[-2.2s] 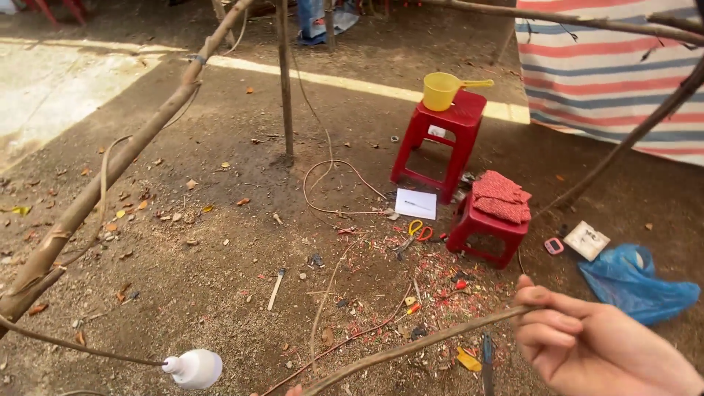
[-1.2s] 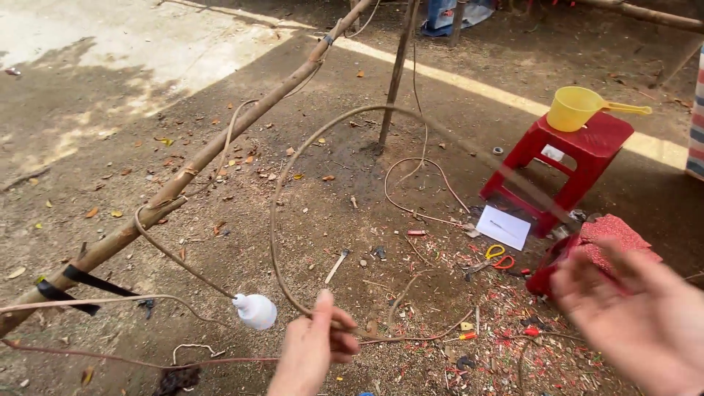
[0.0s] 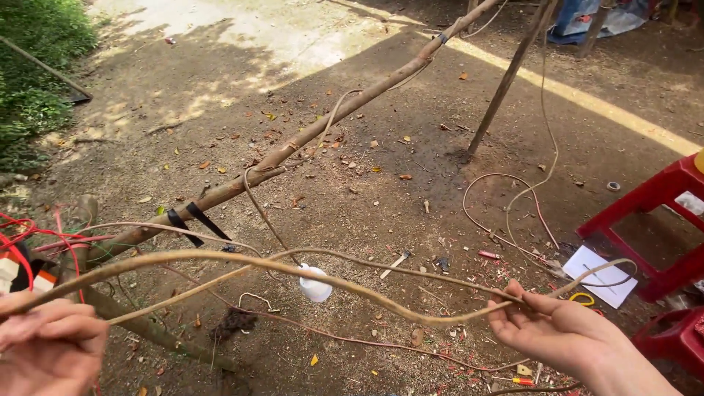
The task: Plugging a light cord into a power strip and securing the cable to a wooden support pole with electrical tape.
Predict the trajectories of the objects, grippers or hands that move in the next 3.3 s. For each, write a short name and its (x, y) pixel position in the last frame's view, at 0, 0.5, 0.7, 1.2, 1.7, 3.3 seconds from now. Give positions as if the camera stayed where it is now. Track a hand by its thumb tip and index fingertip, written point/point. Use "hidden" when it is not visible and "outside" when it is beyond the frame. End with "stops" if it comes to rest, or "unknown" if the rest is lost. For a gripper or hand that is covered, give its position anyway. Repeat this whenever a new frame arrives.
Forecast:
long tan electrical cord: (308, 275) (488, 315) (488, 294) (481, 251) (488, 125) (453, 271)
left hand: (31, 304)/(33, 314) (364, 345)/(378, 353) (486, 325)/(453, 300) (475, 268)/(497, 276) (535, 163)/(565, 150) (339, 345)/(343, 350)
right hand: (523, 294)/(512, 284) (471, 323)/(467, 304) (446, 345)/(422, 333) (466, 361)/(441, 342) (547, 385)/outside (497, 185)/(463, 181)

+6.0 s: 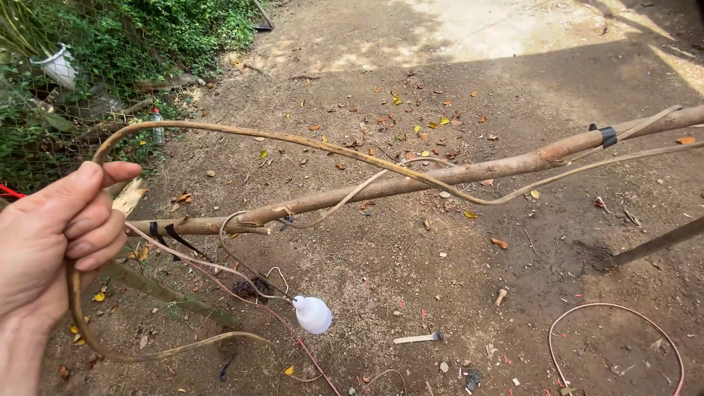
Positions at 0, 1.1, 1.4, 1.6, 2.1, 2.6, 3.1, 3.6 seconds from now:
long tan electrical cord: (363, 157) (339, 103) (357, 96) (366, 108) (362, 117) (377, 184) (388, 195) (387, 192)
left hand: (100, 171)/(138, 173) (100, 118)/(133, 124) (79, 77)/(116, 86) (86, 81)/(122, 88) (109, 99)/(137, 106) (206, 167)/(216, 179) (237, 187)/(247, 195) (227, 210)/(237, 219)

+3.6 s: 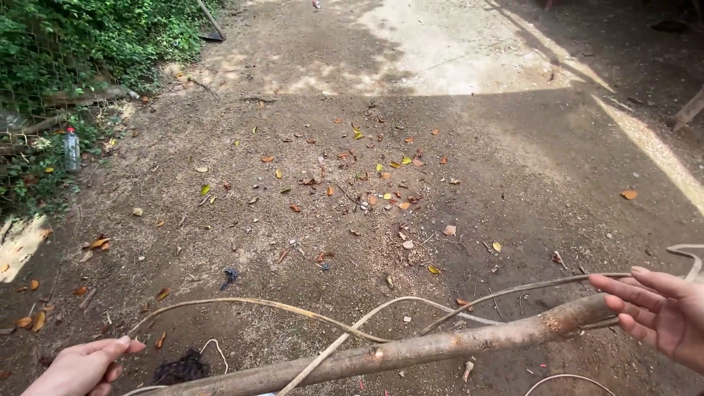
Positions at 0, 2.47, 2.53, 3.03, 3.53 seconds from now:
long tan electrical cord: (352, 330) (383, 325) (381, 326) (384, 322) (364, 304)
right hand: (631, 271)/(636, 277) outside/(694, 275) outside/(690, 273) (699, 266)/(663, 277) (661, 295)/(688, 254)

